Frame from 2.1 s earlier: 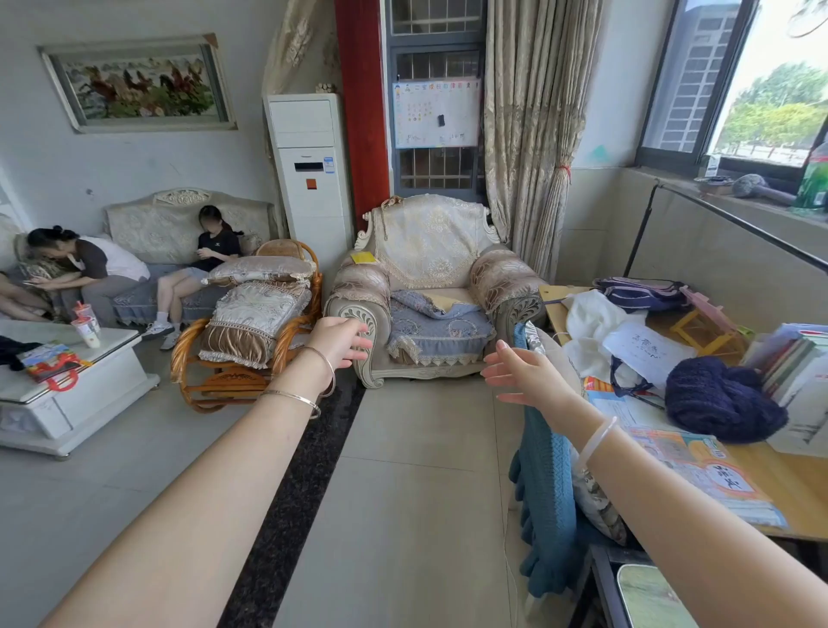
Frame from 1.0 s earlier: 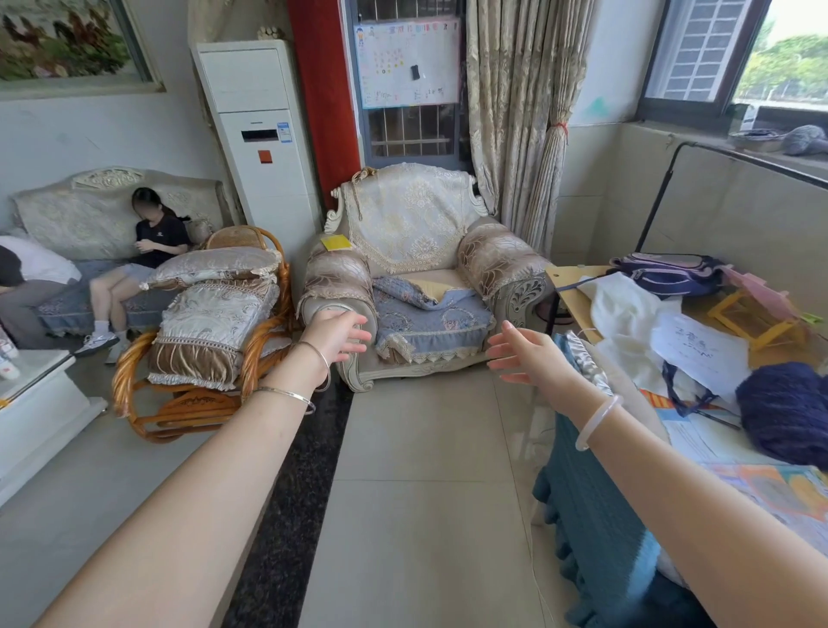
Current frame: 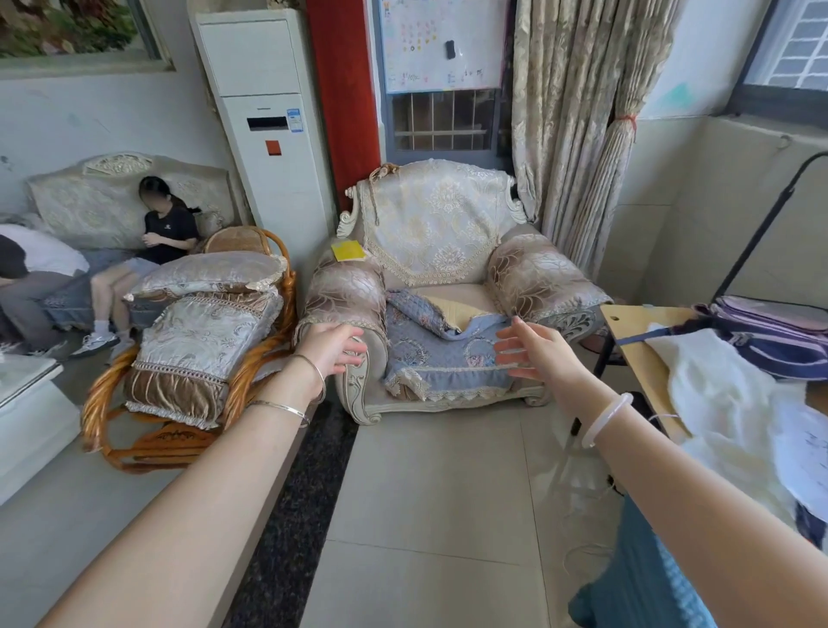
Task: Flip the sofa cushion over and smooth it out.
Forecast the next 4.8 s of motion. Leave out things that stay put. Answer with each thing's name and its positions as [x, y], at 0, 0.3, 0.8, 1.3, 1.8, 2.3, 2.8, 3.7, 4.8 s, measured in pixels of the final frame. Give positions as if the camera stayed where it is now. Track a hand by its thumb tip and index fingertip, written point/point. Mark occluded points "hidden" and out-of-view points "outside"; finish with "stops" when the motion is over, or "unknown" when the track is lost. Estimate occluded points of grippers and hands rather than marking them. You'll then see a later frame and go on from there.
left hand: [355, 329]/[367, 333] [382, 298]/[390, 303] [401, 237]/[408, 243] [408, 227]/[414, 232] [426, 211]/[430, 217] [438, 210]/[440, 216] [435, 204]/[439, 210] [432, 222]/[435, 228] [452, 309]/[455, 312]
right hand: [513, 317]/[496, 337] [517, 295]/[502, 313] [497, 239]/[486, 255] [490, 223]/[482, 238] [499, 204]/[491, 217] [503, 204]/[495, 215] [492, 202]/[486, 212] [480, 216]/[475, 222] [461, 306]/[458, 310]

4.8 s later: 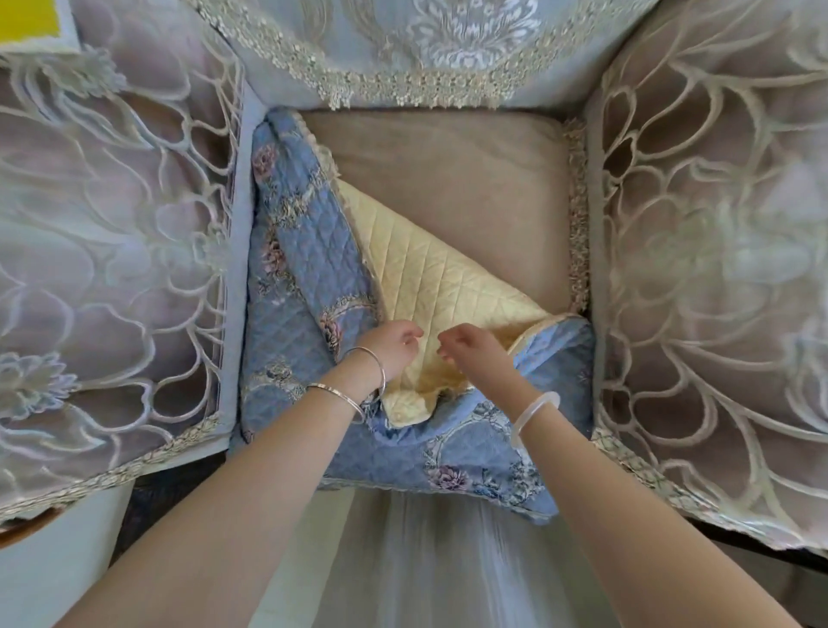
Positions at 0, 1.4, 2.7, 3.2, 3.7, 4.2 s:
blue quilted floral seat cushion cover: [404, 363] [413, 316] [445, 202] [421, 232] [414, 261] [409, 247]
left hand: [414, 343]/[425, 335] [432, 127]/[452, 109] outside [531, 119]/[532, 84] [518, 138]/[522, 111] [498, 114]/[500, 84]
right hand: [444, 343]/[434, 344] [519, 189]/[523, 180] [654, 38]/[651, 36] [566, 102]/[583, 66] [555, 118]/[574, 99] [533, 126]/[547, 98]

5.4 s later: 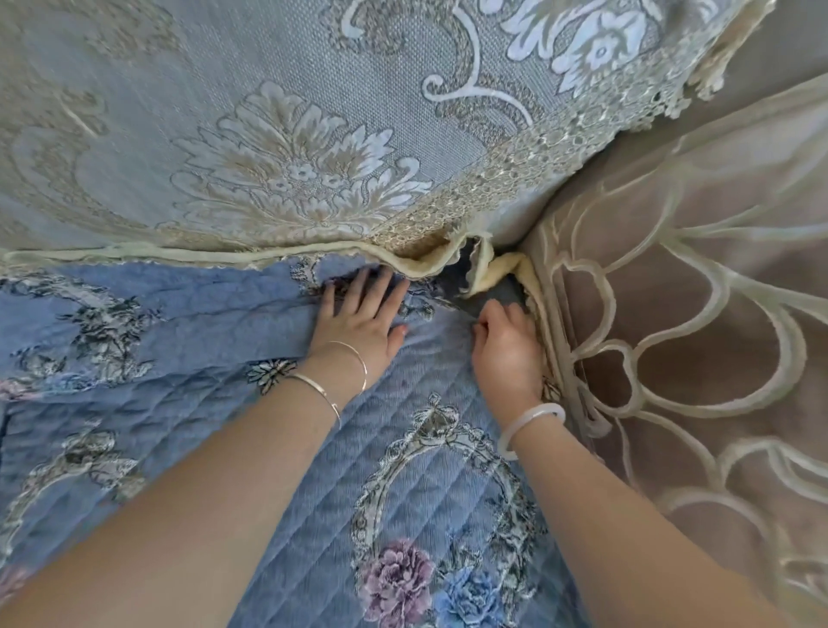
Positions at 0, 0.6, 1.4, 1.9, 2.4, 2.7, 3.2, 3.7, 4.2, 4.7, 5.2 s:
blue quilted floral seat cushion cover: [304, 518] [306, 518] [314, 521] [322, 497] [327, 479] [332, 478] [264, 507] [271, 506] [276, 479] [221, 494] [254, 489]
left hand: [405, 316]/[402, 269] [428, 331]/[419, 281] [464, 332]/[459, 283] unknown
right hand: [481, 323]/[487, 325] [477, 247]/[476, 236] [508, 219]/[538, 180] unknown

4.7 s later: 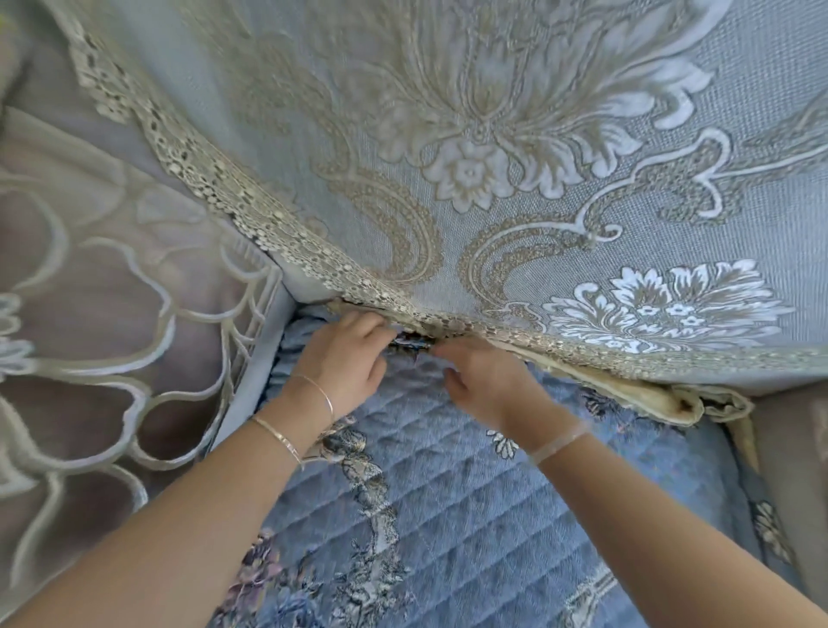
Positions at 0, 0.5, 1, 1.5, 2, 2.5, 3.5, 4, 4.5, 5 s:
blue quilted floral seat cushion cover: [459, 544] [463, 546] [465, 535] [464, 556] [445, 537] [437, 520] [477, 558] [479, 549] [473, 538] [478, 556]
left hand: [375, 355]/[392, 329] [383, 341]/[382, 327] [381, 335]/[378, 340] [383, 342]/[383, 335] [349, 349]/[350, 317] [351, 333]/[350, 317] [485, 380]/[493, 345] [499, 378]/[489, 352] [509, 378]/[492, 360] [531, 398]/[537, 361]
right hand: [451, 365]/[434, 356] [396, 353]/[405, 347] [390, 344]/[401, 350] [391, 353]/[403, 343] [359, 354]/[345, 328] [359, 341]/[354, 331] [517, 407]/[504, 368] [520, 379]/[508, 347] [515, 363]/[503, 359] [593, 411]/[570, 376]

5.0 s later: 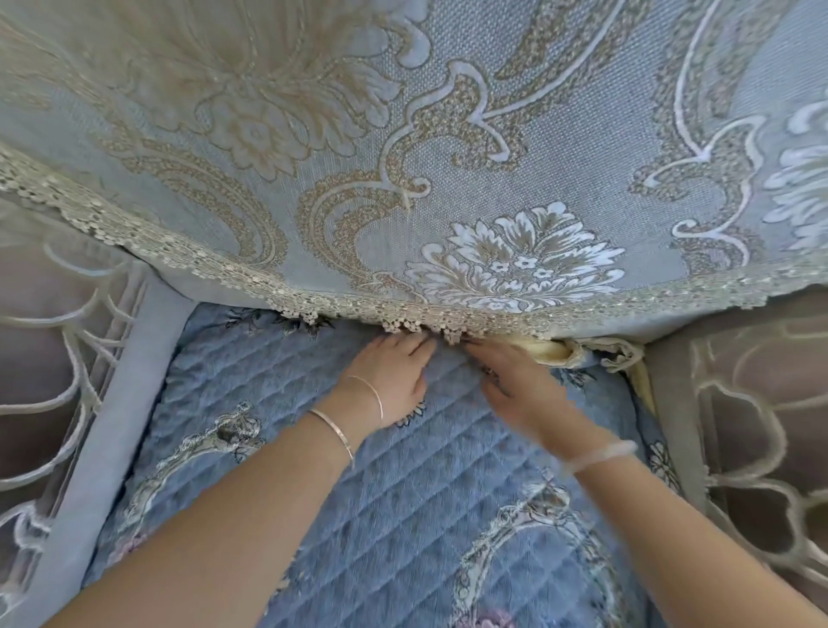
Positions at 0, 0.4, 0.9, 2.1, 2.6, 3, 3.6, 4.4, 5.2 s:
blue quilted floral seat cushion cover: [375, 531] [370, 533] [374, 517] [402, 518] [411, 508] [409, 496] [418, 495] [442, 501] [412, 583]
left hand: [425, 369]/[434, 332] [490, 370]/[498, 331] [486, 362]/[487, 342] [571, 386]/[578, 349] [573, 359]/[565, 347] [574, 360]/[565, 350] [615, 397]/[633, 361] [622, 382]/[609, 382] [637, 526]/[660, 486]
right hand: [485, 374]/[465, 342] [514, 378]/[502, 343] [510, 352]/[493, 334] [586, 376]/[589, 358] [586, 356]/[575, 361] [582, 357]/[568, 368] [620, 409]/[637, 383] [611, 399]/[619, 383] [611, 601]/[671, 558]

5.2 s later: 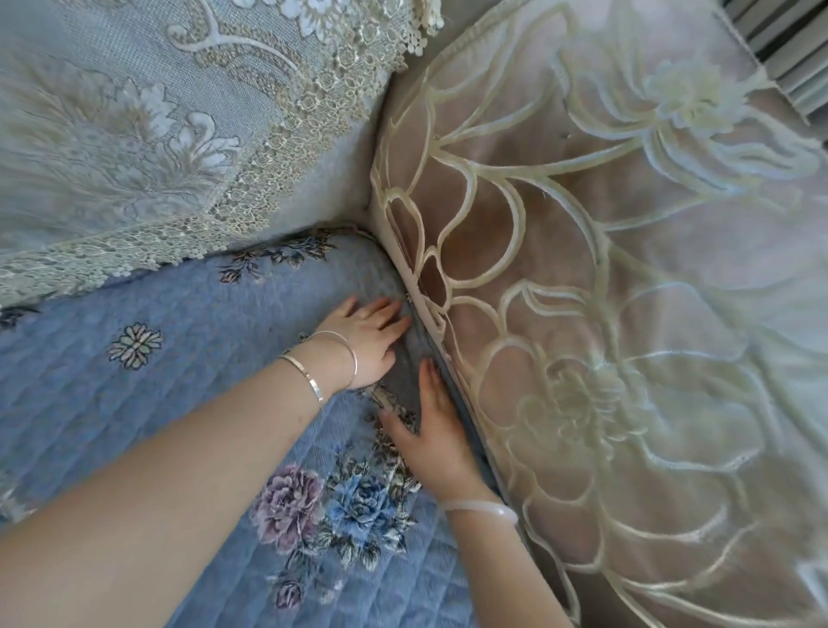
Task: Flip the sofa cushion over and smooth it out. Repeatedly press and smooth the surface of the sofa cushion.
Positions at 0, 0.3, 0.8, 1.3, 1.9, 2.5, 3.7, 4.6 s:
blue quilted floral seat cushion cover: [207, 492] [207, 491] [206, 486] [213, 500] [222, 528] [213, 554] [155, 564] [194, 496]
left hand: [394, 345]/[410, 307] [404, 340]/[413, 312] [407, 348]/[414, 313] [433, 443]/[428, 434] [462, 442]/[462, 415] [495, 598]/[514, 550] [129, 410]/[126, 349] [17, 354]/outside
right hand: [379, 409]/[424, 354] [396, 385]/[423, 346] [408, 387]/[423, 349] [444, 495]/[477, 446] [451, 467]/[476, 429] outside/[529, 579] [190, 394]/[199, 329] [200, 285]/[210, 253]

